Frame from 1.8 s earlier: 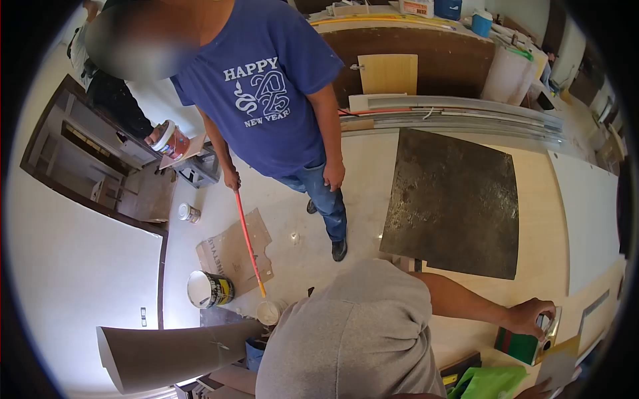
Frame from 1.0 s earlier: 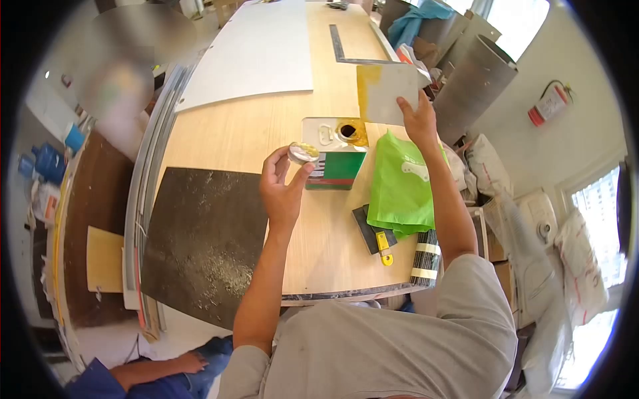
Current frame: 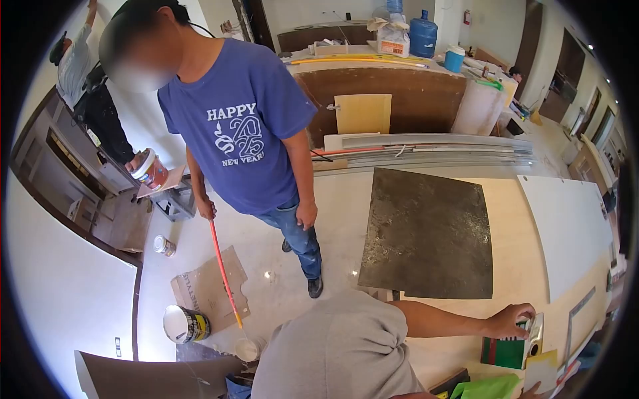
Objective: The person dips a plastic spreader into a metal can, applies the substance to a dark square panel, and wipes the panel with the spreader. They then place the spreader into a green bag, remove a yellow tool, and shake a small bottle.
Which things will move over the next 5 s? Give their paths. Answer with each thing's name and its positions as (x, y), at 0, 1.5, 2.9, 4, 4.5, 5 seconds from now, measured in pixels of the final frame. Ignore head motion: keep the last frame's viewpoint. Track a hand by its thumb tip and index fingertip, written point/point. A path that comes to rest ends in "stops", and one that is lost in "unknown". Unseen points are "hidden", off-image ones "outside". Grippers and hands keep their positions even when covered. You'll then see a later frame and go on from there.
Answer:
white plastic spreader with yellow glue edge: (541, 371) hidden (554, 369) (563, 361) (561, 346) (547, 368)
small round metal can cap: (525, 321) hidden (526, 323) (534, 332) (530, 332) (527, 332)

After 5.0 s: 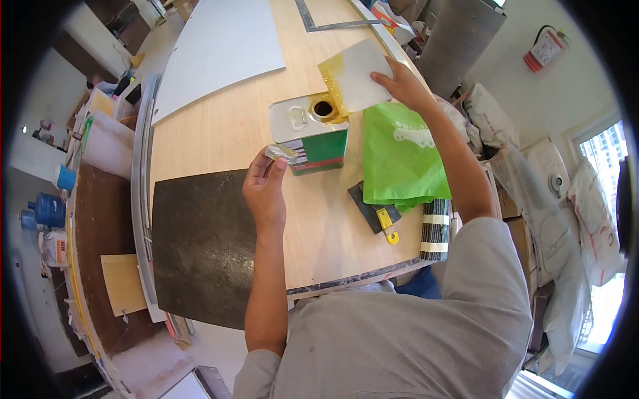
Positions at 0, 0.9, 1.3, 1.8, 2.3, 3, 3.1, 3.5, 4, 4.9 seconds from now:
white plastic spreader with yellow glue edge: (356, 77) (356, 97) (381, 75) (394, 97) (380, 104) (359, 84) (347, 72) (340, 64) (344, 70) (366, 77)
small round metal can cap: (282, 154) (269, 157) (277, 154) (272, 160) (282, 153) (278, 152) (277, 151) (279, 152) (281, 152) (286, 154)
right hand: (374, 75)/(376, 64) (373, 115)/(378, 104) (390, 97)/(396, 88) (392, 114)/(409, 105) (384, 116)/(404, 108) (369, 103)/(380, 89) (364, 89)/(370, 76) (358, 64)/(357, 55) (361, 73)/(362, 61) (380, 86)/(384, 76)

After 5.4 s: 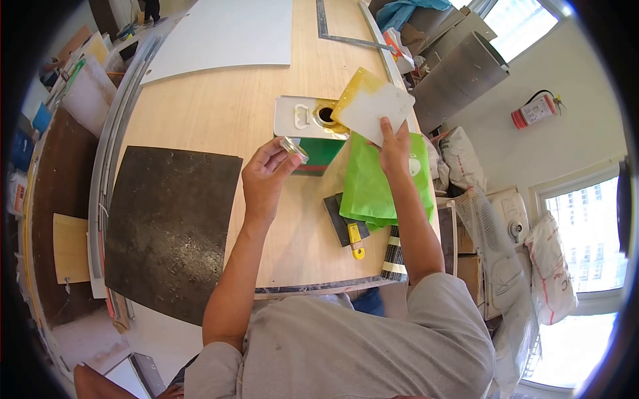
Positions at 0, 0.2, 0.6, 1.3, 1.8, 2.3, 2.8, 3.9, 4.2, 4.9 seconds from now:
white plastic spreader with yellow glue edge: (372, 106) (360, 89) (354, 96) (329, 101) (375, 68) (379, 102) (356, 92) (360, 75) (339, 75) (372, 63)
small round metal can cap: (294, 150) (289, 146) (291, 146) (288, 149) (281, 146) (286, 148) (286, 148) (278, 148) (283, 147) (275, 139)
left hand: (297, 156)/(285, 138) (293, 152)/(281, 134) (295, 152)/(284, 135) (291, 156)/(280, 139) (283, 153)/(272, 135) (289, 155)/(278, 138) (288, 155)/(279, 138) (282, 155)/(271, 137) (286, 154)/(276, 136) (280, 146)/(268, 130)
right hand: (385, 116)/(389, 108) (379, 104)/(381, 95) (374, 112)/(374, 105) (357, 115)/(359, 106) (393, 88)/(398, 81) (388, 113)/(392, 105) (363, 106)/(369, 99) (373, 85)/(381, 75) (356, 88)/(364, 81) (391, 83)/(396, 75)

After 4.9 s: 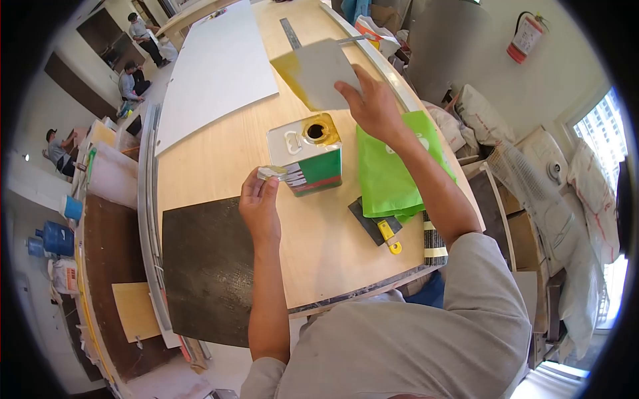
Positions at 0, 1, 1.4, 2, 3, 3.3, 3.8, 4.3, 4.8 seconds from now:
white plastic spreader with yellow glue edge: (316, 75) (368, 43) (388, 70) (389, 88) (388, 118) (336, 153) (278, 249) (247, 296) (223, 315)
small round metal can cap: (272, 173) (307, 131) (311, 127) stops
left hand: (274, 179)/(262, 168) (325, 133)/(305, 116) (317, 135)/(302, 119) (318, 129)/(297, 120) (173, 192)/(220, 144) (168, 276)/(194, 250) (220, 384)/(229, 368) (238, 371)/(250, 352) (203, 365)/(209, 344)
right hand: (341, 84)/(345, 73) (388, 64)/(392, 55) (404, 86)/(406, 80) (405, 102)/(407, 96) (411, 135)/(410, 121) (362, 168)/(355, 149) (289, 247)/(286, 236) (250, 294)/(250, 283) (222, 312)/(222, 302)

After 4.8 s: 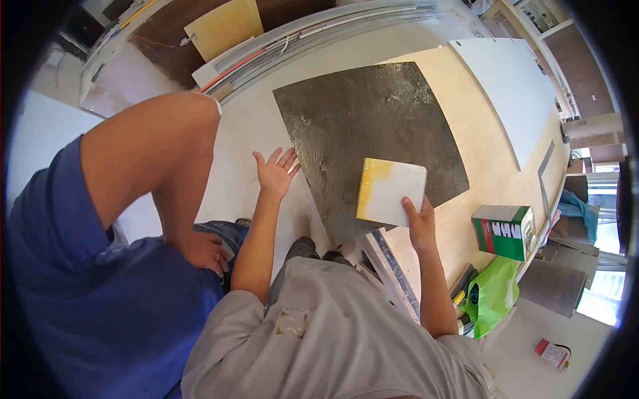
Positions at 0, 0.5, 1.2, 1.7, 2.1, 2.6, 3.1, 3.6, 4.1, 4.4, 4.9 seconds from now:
white plastic spreader with yellow glue edge: (391, 192) (394, 104) (354, 90) (331, 95) (341, 89) (362, 93) (407, 101) (380, 93) (369, 123) (385, 91) (373, 116)
left hand: (253, 152)/(282, 149) (262, 156)/(295, 156) (257, 170)/(290, 174) unknown
right hand: (408, 197)/(408, 189) (404, 103)/(406, 101) (364, 87)/(367, 82) (343, 90)/(343, 82) (345, 89)/(345, 81) (372, 90)/(371, 84) (417, 98)/(418, 96) (390, 89)/(392, 86) (381, 118)/(380, 107) (394, 88)/(393, 81) (383, 119)/(381, 113)

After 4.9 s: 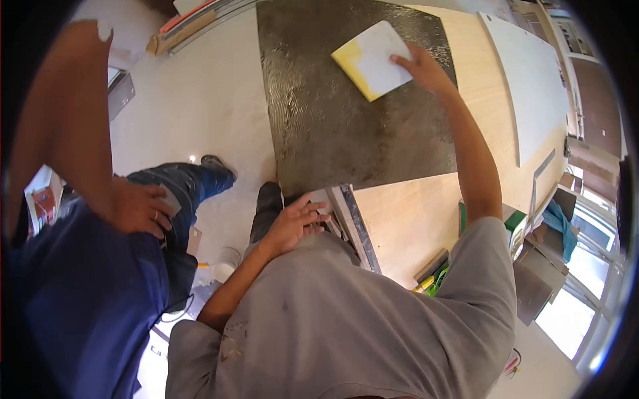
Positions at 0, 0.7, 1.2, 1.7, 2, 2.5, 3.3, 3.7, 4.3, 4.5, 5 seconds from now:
white plastic spreader with yellow glue edge: (373, 60) (353, 173) (311, 235) (305, 221) (407, 204) (451, 177) (468, 301) (495, 297) (513, 257) (510, 251) (510, 251)
left hand: (315, 214)/(316, 192) (248, 161)/(282, 168) (241, 151)/(281, 160) (240, 150)/(277, 158) (234, 144)/(270, 148) (223, 133)/(251, 134) (306, 126)/(308, 94) (334, 203)/(338, 183) (365, 234)/(363, 219) (364, 238)/(362, 223) (373, 243)/(372, 222)
right hand: (385, 66)/(385, 58) (369, 193)/(370, 181) (323, 263)/(307, 250) (314, 250)/(302, 235) (412, 232)/(420, 222) (457, 186)/(460, 193) (464, 331)/(469, 312) (486, 320)/(492, 309) (507, 268)/(506, 260) (505, 263)/(502, 253) (441, 252)/(441, 244)

